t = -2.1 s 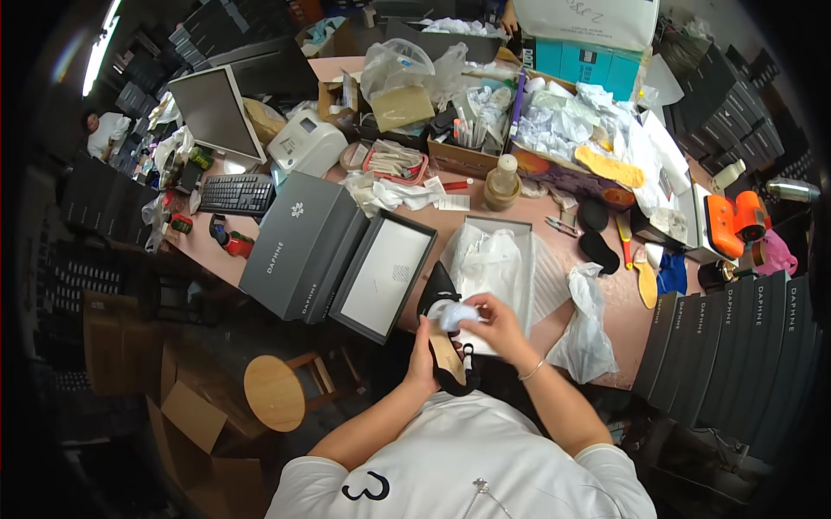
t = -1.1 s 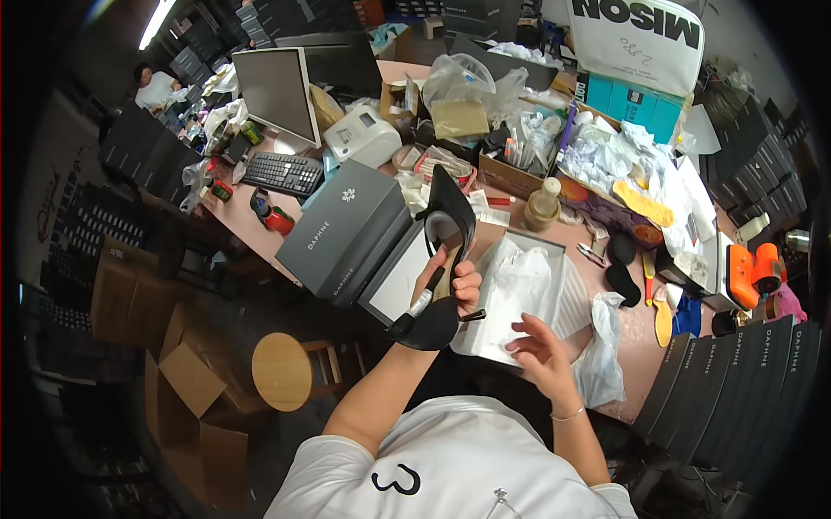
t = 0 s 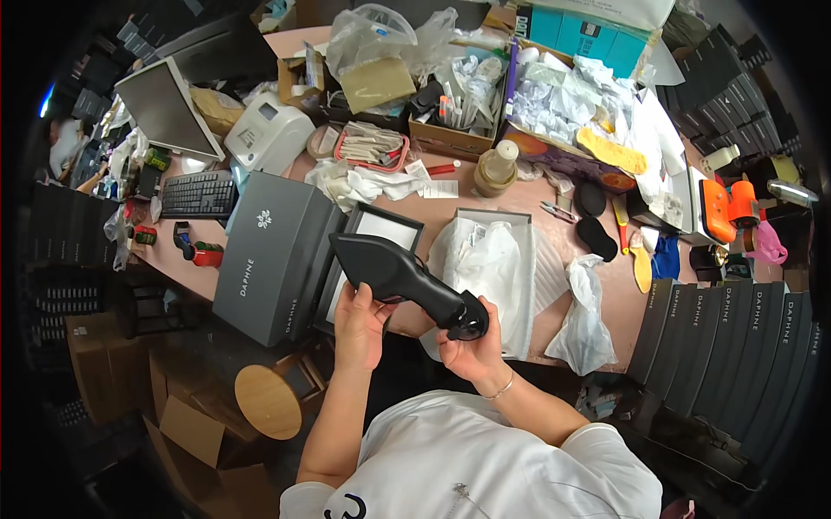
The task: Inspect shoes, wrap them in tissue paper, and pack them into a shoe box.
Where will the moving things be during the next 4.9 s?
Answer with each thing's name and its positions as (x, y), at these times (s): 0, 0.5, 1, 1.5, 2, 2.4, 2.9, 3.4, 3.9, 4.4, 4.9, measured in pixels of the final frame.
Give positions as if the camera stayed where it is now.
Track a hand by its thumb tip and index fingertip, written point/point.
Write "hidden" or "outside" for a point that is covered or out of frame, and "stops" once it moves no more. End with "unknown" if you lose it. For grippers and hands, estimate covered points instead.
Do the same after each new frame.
black pointed high-heel shoe: (408, 283) (400, 283) (435, 219) (441, 207) (393, 271) (418, 284) (399, 260) stops
black pointed high-heel shoe: hidden hidden hidden hidden hidden hidden hidden hidden (514, 370) (581, 285) (471, 319)
white tissue shoe bag: (583, 319) (583, 319) (583, 319) (583, 319) (583, 319) (583, 319) (573, 310) (469, 321) (474, 381) (488, 278) (529, 302)
black peanut-shaped sponge: (596, 239) (596, 239) (585, 232) (506, 239) (491, 309) (485, 330) (547, 211) stops
crumpled white paper wad: hidden hidden hidden hidden hidden hidden hidden hidden hidden (618, 301) (514, 374)
white toe-shaped insert: hidden hidden hidden hidden hidden hidden hidden hidden hidden (577, 264) (471, 319)
left hand: (363, 283)/(371, 270) (395, 283)/(405, 264) (435, 223)/(428, 205) (441, 214)/(451, 213) (385, 277)/(421, 270) (407, 281)/(432, 304) (472, 321)/(466, 295) (452, 333)/(469, 325) (429, 348)/(436, 347) (480, 305)/(470, 281) (441, 309)/(479, 305)
right hand: (484, 295)/(442, 297) (471, 299)/(437, 303) (589, 246)/(593, 228) (530, 256)/(525, 219) (497, 330)/(489, 315) (508, 330)/(497, 321) (569, 324)/(583, 303) (501, 339)/(500, 331) (515, 392)/(510, 347) (584, 324)/(601, 305) (467, 352)/(478, 301)

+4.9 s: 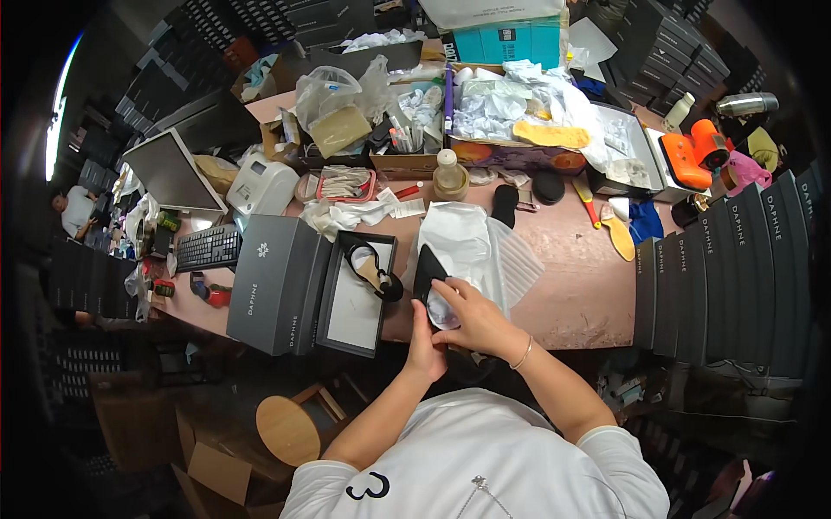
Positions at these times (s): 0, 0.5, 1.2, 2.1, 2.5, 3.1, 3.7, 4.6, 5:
black pointed high-heel shoe: (441, 305) (406, 308) (422, 327) (424, 359) (426, 348) (440, 339) (441, 327) (446, 338) (420, 319)
crumpled white paper wad: (441, 309) (470, 295) (473, 253) (473, 253) (473, 253) (473, 253) (473, 253) (473, 253) (475, 242)
white toe-shaped insert: (438, 301) (472, 296) (470, 265) (470, 265) (470, 265) (461, 244) (441, 313) (421, 300) (413, 295)
left hand: (413, 299)/(453, 296) (382, 301)/(417, 298) (384, 314)/(409, 301) (379, 297)/(395, 298) (401, 294)/(410, 293) (413, 315)/(450, 316) (435, 307)/(445, 305) (413, 310)/(446, 308) (401, 302)/(433, 311)
right hand: (441, 333)/(441, 285) (460, 299)/(459, 279) (386, 320)/(398, 313) (386, 356)/(398, 346) (402, 364)/(409, 346) (469, 269)/(470, 266) (465, 328)/(458, 316) (427, 300)/(420, 279) (481, 262)/(471, 247)

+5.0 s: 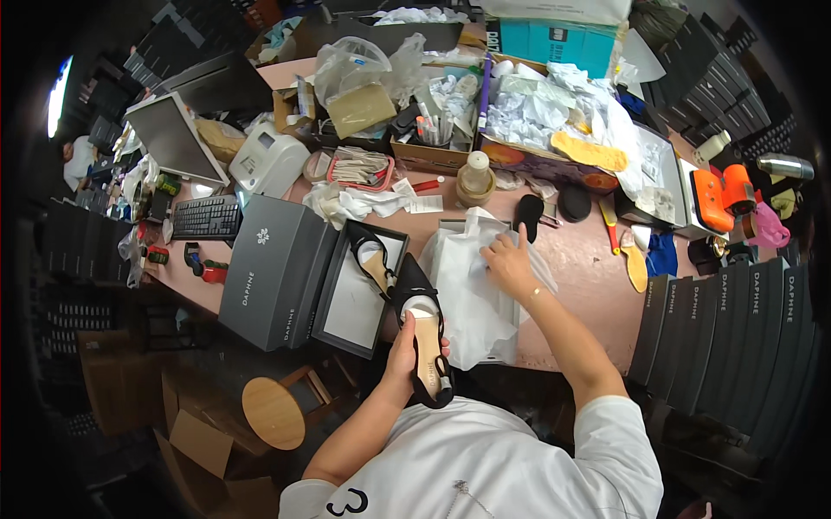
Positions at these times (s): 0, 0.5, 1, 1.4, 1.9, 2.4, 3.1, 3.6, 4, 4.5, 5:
black pointed high-heel shoe: (371, 259) (371, 259) (371, 259) (371, 259) (371, 259) (389, 263) (447, 343) (394, 286) (369, 289) stops
black pointed high-heel shoe: (423, 331) (448, 348) (444, 324) (446, 319) (461, 312) (492, 256) (497, 325) (465, 300) (444, 287) (475, 280) (493, 305)
black peanut-shaped sponge: (527, 217) (527, 217) (527, 217) (527, 217) (527, 217) (527, 217) (527, 217) (527, 217) (527, 217) (544, 202) (491, 287)
crumpled white paper wad: (367, 250) (367, 250) (367, 250) (367, 250) (367, 250) (369, 245) hidden hidden (355, 293) stops
crumpled white paper wad: (491, 256) (451, 331) (455, 314) (456, 301) (457, 288) hidden hidden hidden hidden hidden hidden
white toe-shaped insert: (419, 306) (443, 317) (446, 291) (452, 286) (459, 280) hidden hidden hidden hidden hidden hidden
left hand: (406, 312)/(437, 323) (418, 325)/(446, 323) (435, 313)/(468, 319) (436, 322)/(463, 317) (446, 301)/(471, 301) (379, 279)/(388, 259) (452, 342)/(456, 329) (404, 296)/(394, 287) (448, 267)/(458, 268) (489, 269)/(489, 263) (505, 296)/(506, 292)
right hand: (492, 273)/(484, 256) (440, 346)/(447, 324) (459, 319)/(472, 257) (459, 403)/(471, 345) (474, 342)/(451, 328) (473, 284)/(470, 274) (497, 323)/(481, 322) (469, 289)/(454, 294) (509, 251)/(523, 248) (544, 216)/(553, 197) (517, 302)/(499, 283)

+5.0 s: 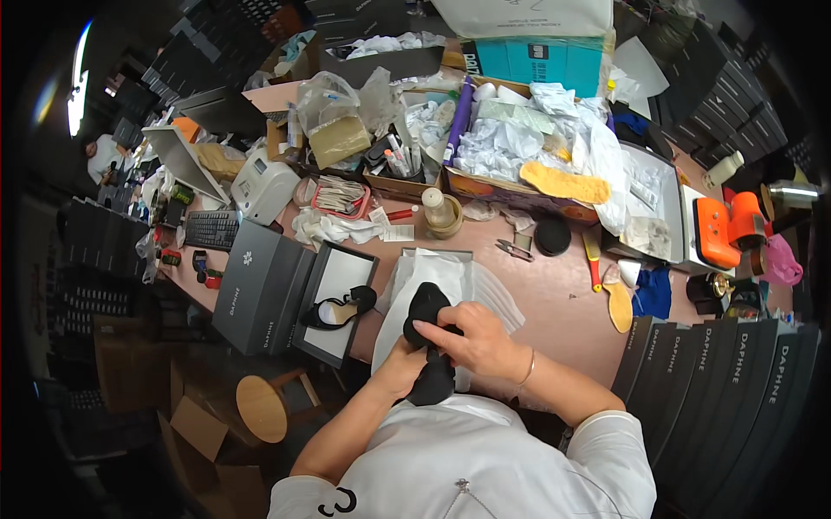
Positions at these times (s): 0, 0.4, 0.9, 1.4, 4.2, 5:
black pointed high-heel shoe: (430, 345) (418, 345) (410, 331) (388, 352) (507, 344) (457, 383)
white tissue shoe bag: (422, 292) (422, 292) (422, 292) (422, 292) (414, 244) (426, 310)
black peanut-shaped sponge: (423, 330) (419, 329) (401, 348) (433, 324) (534, 312) (534, 312)
left hand: (440, 339)/(447, 333) (429, 348)/(440, 342) (413, 354)/(416, 344) (402, 341)/(414, 331) (356, 276)/(338, 280) (412, 320)/(413, 309)
right hand: (450, 346)/(423, 330) (444, 335)/(424, 319) (427, 363)/(399, 354) (449, 326)/(427, 307) (536, 404)/(484, 374) (477, 429)/(460, 381)

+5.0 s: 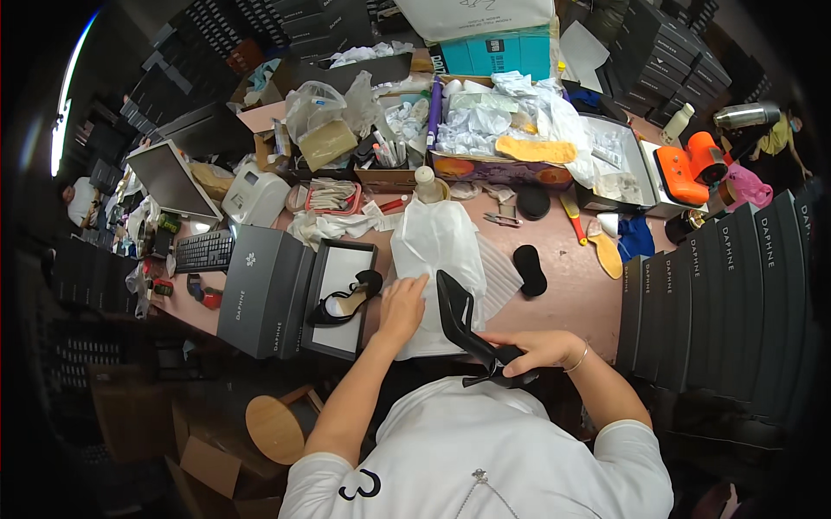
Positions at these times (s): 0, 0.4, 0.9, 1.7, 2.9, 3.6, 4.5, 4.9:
black pointed high-heel shoe: (345, 301) (345, 301) (345, 301) (345, 301) (345, 301) (361, 273) (400, 336) (379, 368)
white tissue shoe bag: (435, 266) (442, 255) (466, 268) (591, 302) (578, 304) stops
white tissue shoe bag: hidden hidden hidden (440, 267) (378, 365) (273, 325) (366, 277) (324, 293)
left hand: (421, 288)/(420, 277) (425, 298)/(421, 292) (442, 321)/(445, 306) (479, 308)/(473, 275) (371, 378)/(378, 355) (277, 317)/(278, 310) (361, 284)/(361, 269) (361, 351)/(369, 332)
right hand: (508, 374)/(478, 335) (499, 344)/(476, 314) (491, 346)/(468, 323) (566, 316)/(581, 296) (386, 369)/(388, 360) (394, 319)/(374, 287) (434, 383)/(405, 345) (385, 385)/(378, 353)

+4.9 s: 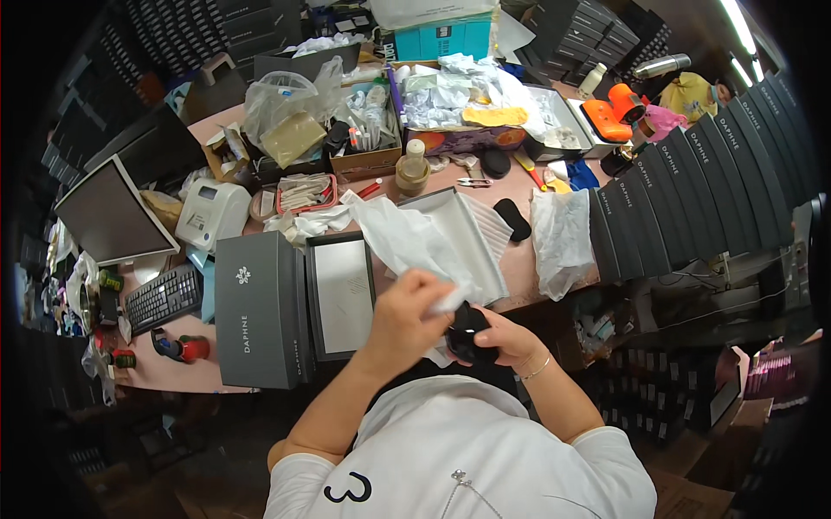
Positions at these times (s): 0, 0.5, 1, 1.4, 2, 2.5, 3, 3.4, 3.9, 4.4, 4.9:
white tissue shoe bag: (562, 241) (562, 241) (562, 241) (562, 241) (562, 241) (562, 241) (562, 241) (555, 243) (551, 237) (460, 291) (428, 246)
white tissue shoe bag: (409, 253) (500, 255) (362, 225) (484, 232) (447, 266) (434, 246) (441, 246) hidden hidden hidden hidden
white ribbed foam wrapping sheet: (488, 231) (488, 231) (488, 231) (430, 275) (421, 309) (399, 278) (445, 265) (458, 251) (483, 222) stops
left hand: (443, 312)/(452, 285) (520, 380)/(533, 361) (367, 270)/(346, 257) (441, 281)/(432, 257) (417, 331)/(424, 327) (449, 332)/(442, 325) (440, 291)/(434, 276) (451, 273)/(445, 250) (520, 233)/(539, 246) (447, 244)/(458, 247) (455, 270)/(446, 268)
right hand: (484, 331)/(449, 313) (465, 255)/(478, 237) (450, 308)/(440, 286) (482, 278)/(474, 261) (422, 256)/(412, 241) (443, 281)/(449, 256) (484, 284)/(490, 258) (573, 260)/(596, 253) (542, 269)/(533, 258) (495, 318)/(496, 277) (462, 270)/(469, 252)

